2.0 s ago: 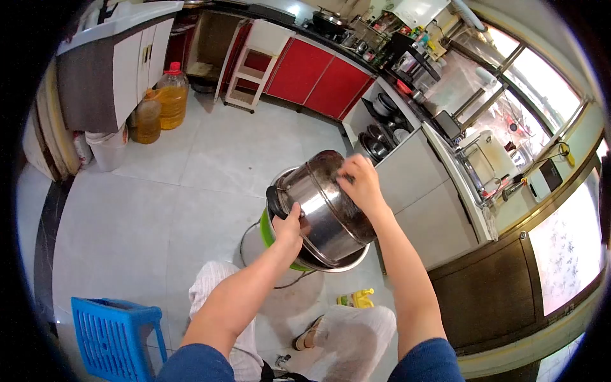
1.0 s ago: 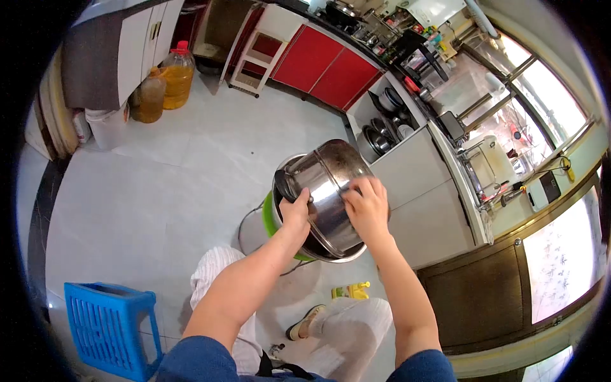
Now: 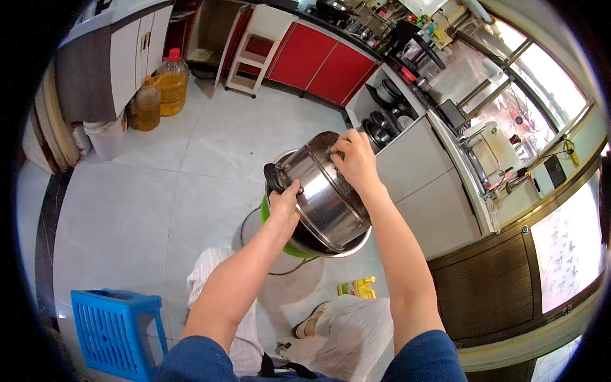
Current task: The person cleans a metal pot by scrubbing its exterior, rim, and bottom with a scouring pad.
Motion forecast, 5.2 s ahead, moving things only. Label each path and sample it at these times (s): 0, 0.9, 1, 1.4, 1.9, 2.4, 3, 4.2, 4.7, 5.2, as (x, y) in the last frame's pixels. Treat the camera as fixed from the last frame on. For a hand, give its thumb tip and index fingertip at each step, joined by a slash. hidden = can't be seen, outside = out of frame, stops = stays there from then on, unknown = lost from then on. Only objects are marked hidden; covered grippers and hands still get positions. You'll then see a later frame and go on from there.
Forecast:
stainless steel pot with black handles: (323, 193) (324, 189) (323, 190) (329, 190) (332, 185) (339, 183) (347, 186) (332, 170) (327, 170) (327, 170)
steel wool scouring pad: (335, 155) (364, 197) (364, 196) (353, 156) (377, 183) (380, 167) (388, 186) (332, 234) (355, 230) (382, 224)
left hand: (297, 180)/(293, 181) (296, 179)/(291, 182) (297, 180)/(290, 182) (293, 177)/(290, 179) (290, 163)/(291, 163) (291, 147)/(293, 147) (320, 160)/(320, 153) (301, 132)/(303, 131) (296, 133)/(297, 133) (293, 131)/(297, 133)
right hand: (338, 158)/(340, 155) (358, 180)/(359, 173) (360, 180)/(362, 174) (345, 140)/(347, 135) (377, 169)/(376, 162) (387, 161)/(386, 150) (395, 183)/(397, 172) (333, 237)/(340, 223) (324, 240)/(320, 233) (386, 224)/(380, 214)

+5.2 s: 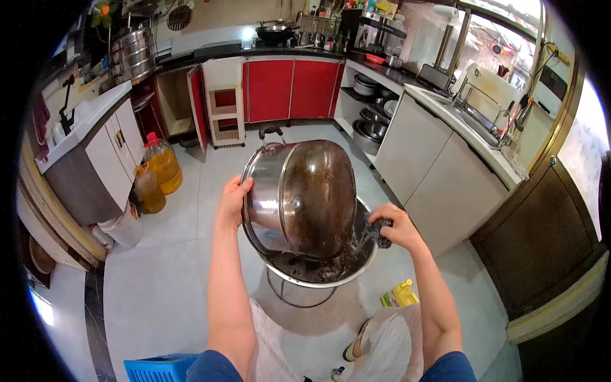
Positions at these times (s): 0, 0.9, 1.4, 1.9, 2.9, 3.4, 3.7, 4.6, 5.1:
stainless steel pot with black handles: (300, 200) (312, 214) (326, 211) (330, 214) (324, 209) (327, 209) (320, 208) (325, 211) (327, 216)
steel wool scouring pad: (380, 232) (337, 179) (351, 167) (364, 197) (381, 217) (379, 215) (365, 215) (380, 224) (378, 256)
left hand: (252, 178)/(257, 177) (262, 183)/(259, 184) (283, 177)/(278, 179) (300, 182)/(295, 181) (289, 174)/(282, 184) (292, 178)/(282, 188) (286, 178)/(278, 187) (287, 175)/(275, 188) (289, 169)/(281, 183)
right hand: (385, 230)/(374, 221) (328, 175)/(327, 165) (345, 162)/(346, 153) (359, 182)/(357, 173) (383, 206)/(385, 201) (381, 202)/(385, 196) (356, 217)/(361, 203) (379, 212)/(379, 212) (371, 244)/(368, 246)

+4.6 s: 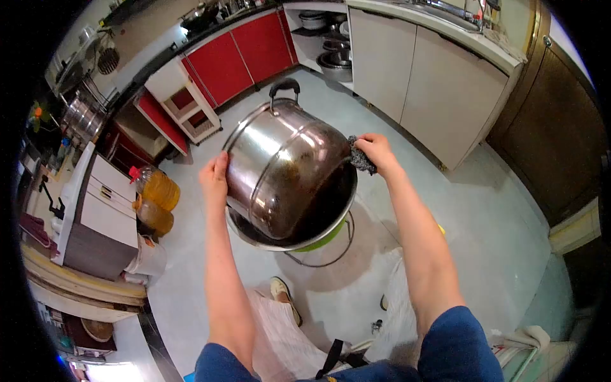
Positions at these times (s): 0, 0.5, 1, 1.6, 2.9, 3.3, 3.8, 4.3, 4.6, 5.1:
steel wool scouring pad: (361, 157) (369, 195) (349, 166) (303, 180) (347, 160) (345, 157) (329, 161) (342, 148) (332, 149) (337, 147)
left hand: (224, 152)/(224, 168) (221, 145)/(227, 160) (222, 147)/(225, 158) (217, 168)/(224, 178) (220, 159)/(229, 174) (221, 160)/(228, 174) (222, 163)/(229, 178) (223, 161)/(230, 172) (226, 161)/(232, 173) (228, 165)/(235, 179)
right hand: (354, 143)/(355, 143) (355, 184)/(355, 187) (343, 150)/(347, 138) (303, 195)/(301, 178) (349, 147)/(354, 139) (347, 140)/(352, 132) (327, 146)/(331, 136) (340, 132)/(342, 123) (328, 134)/(329, 117) (329, 129)/(331, 122)

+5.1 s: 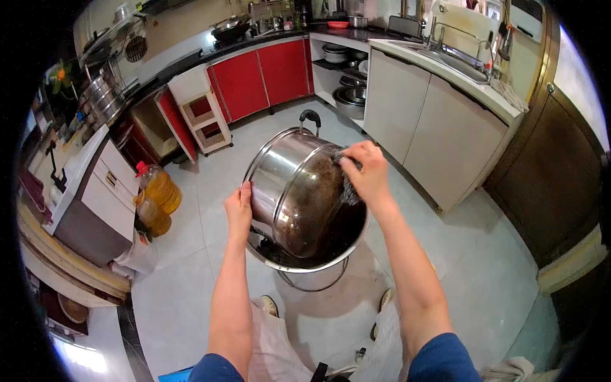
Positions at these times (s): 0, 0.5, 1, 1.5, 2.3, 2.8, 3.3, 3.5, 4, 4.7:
steel wool scouring pad: (348, 181) (317, 194) (346, 177) (334, 182) (339, 182) (343, 179) (317, 195) (352, 179) (325, 190) (302, 189)
right hand: (343, 164)/(346, 158) (307, 186)/(310, 181) (337, 158)/(337, 154) (322, 171)/(324, 164) (333, 174)/(336, 164) (333, 167)/(335, 159) (310, 192)/(309, 185) (343, 165)/(345, 158) (319, 182)/(320, 175) (297, 197)/(307, 196)

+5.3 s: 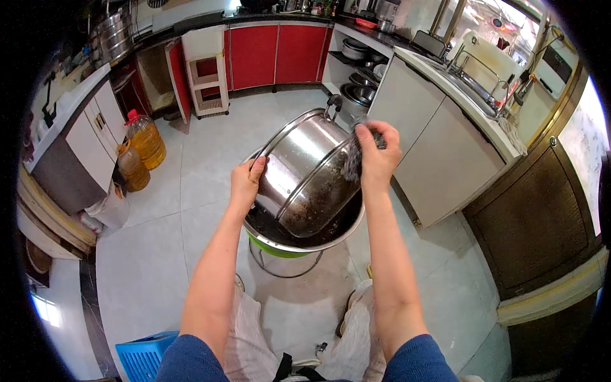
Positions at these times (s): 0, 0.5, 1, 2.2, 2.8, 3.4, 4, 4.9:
stainless steel pot with black handles: (308, 173) (308, 174) (312, 172) (312, 172) (312, 169) (314, 172) (315, 186) (311, 182)
steel wool scouring pad: (359, 153) (364, 155) (381, 142) (360, 171) (337, 202) (347, 238) (338, 261) (330, 200)
left hand: (266, 157)/(262, 165) (264, 155)/(262, 165) (262, 155)/(259, 171) (263, 156)/(261, 169) (262, 155)/(259, 171) (266, 157)/(263, 168) (257, 151)/(249, 164) (262, 148)/(258, 159)
right hand: (359, 127)/(369, 129) (354, 153)/(375, 150) (383, 139)/(388, 138) (354, 167)/(356, 160) (335, 194)/(331, 191) (333, 227)/(341, 219) (327, 262)/(332, 247) (337, 196)/(329, 184)

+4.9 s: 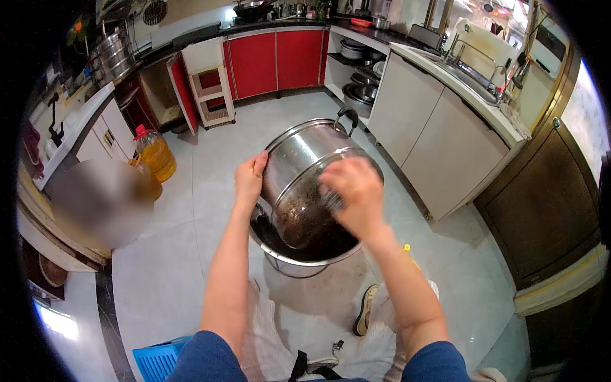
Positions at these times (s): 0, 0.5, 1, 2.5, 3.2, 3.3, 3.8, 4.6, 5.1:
steel wool scouring pad: (330, 196) (363, 177) (336, 201) (320, 224) (323, 227) (335, 223) (366, 178) (350, 190) (330, 201)
right hand: (338, 192)/(328, 179) (360, 176)/(358, 162) (341, 193)/(330, 182) (325, 222)/(315, 209) (330, 222)/(319, 210) (337, 212)/(330, 200) (363, 182)/(359, 166) (352, 192)/(347, 174) (334, 198)/(327, 189)

